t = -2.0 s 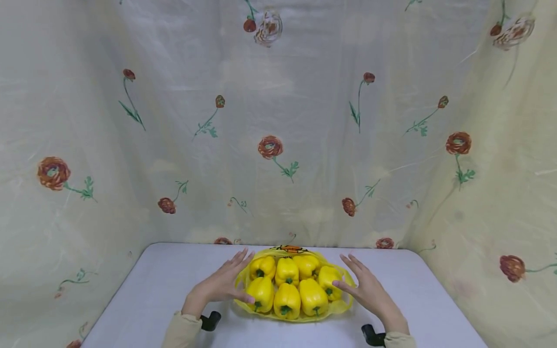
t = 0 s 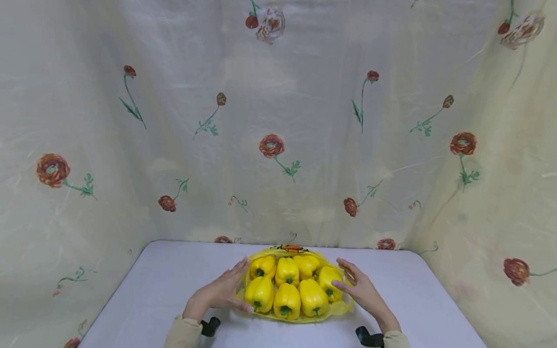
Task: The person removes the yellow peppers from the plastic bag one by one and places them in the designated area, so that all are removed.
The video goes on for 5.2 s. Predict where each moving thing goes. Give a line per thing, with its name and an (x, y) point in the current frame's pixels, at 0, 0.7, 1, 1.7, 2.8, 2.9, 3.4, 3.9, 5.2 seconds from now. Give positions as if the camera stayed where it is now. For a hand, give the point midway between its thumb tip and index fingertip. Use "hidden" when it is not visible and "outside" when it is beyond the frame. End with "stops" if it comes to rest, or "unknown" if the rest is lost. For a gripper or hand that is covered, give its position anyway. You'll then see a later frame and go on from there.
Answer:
yellow bell pepper: (330, 283) (330, 283) (330, 283) (331, 282) (331, 285) (331, 285) (332, 285) (335, 283) (350, 270)
right hand: (336, 262) (336, 266) (335, 267) (334, 270) (332, 274) (332, 274) (333, 273) (337, 270) (352, 258)

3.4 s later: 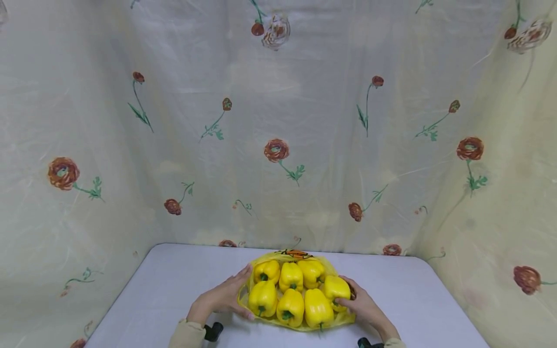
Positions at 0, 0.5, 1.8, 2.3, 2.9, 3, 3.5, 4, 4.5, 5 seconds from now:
yellow bell pepper: (337, 291) (339, 289) (356, 276) (369, 276) (377, 286) (377, 287) (375, 293) stops
right hand: (338, 279) (341, 275) (357, 264) (371, 264) (378, 271) (378, 273) (376, 277) (376, 278) unknown

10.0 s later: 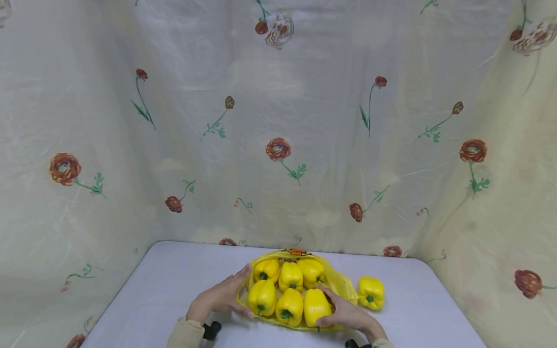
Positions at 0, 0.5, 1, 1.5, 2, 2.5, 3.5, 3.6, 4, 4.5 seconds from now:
yellow bell pepper: (318, 307) (318, 307) (317, 308) (317, 308) (317, 308) (318, 304) (325, 294) (327, 293) (336, 288) (354, 281)
right hand: (317, 293) (317, 293) (317, 294) (317, 295) (317, 293) (317, 291) (324, 281) (325, 280) (334, 275) (351, 270)

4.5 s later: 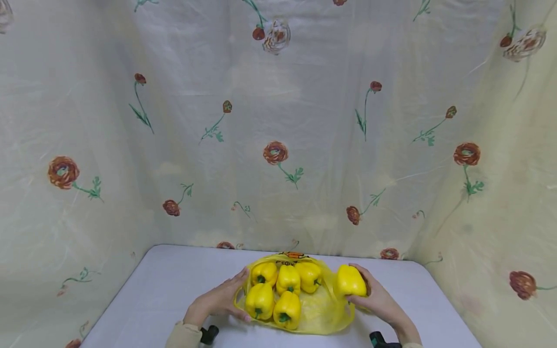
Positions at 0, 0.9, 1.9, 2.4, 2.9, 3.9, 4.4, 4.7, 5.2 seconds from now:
yellow bell pepper: (351, 283) (382, 282) (400, 296) (397, 302) (395, 306) stops
right hand: (348, 272) (379, 270) (398, 282) (396, 287) (394, 292) (395, 291) (401, 283) (404, 277) (396, 269)

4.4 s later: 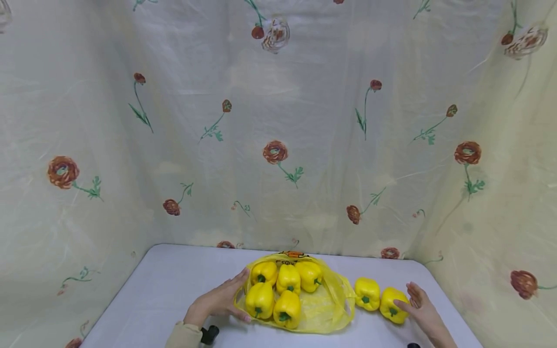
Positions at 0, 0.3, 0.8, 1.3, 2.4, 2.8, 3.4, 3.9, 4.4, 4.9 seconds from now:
right hand: (401, 283) (404, 277) (396, 268) (371, 262) (318, 272) (310, 277) (302, 284) (297, 289) (295, 294) (294, 296)

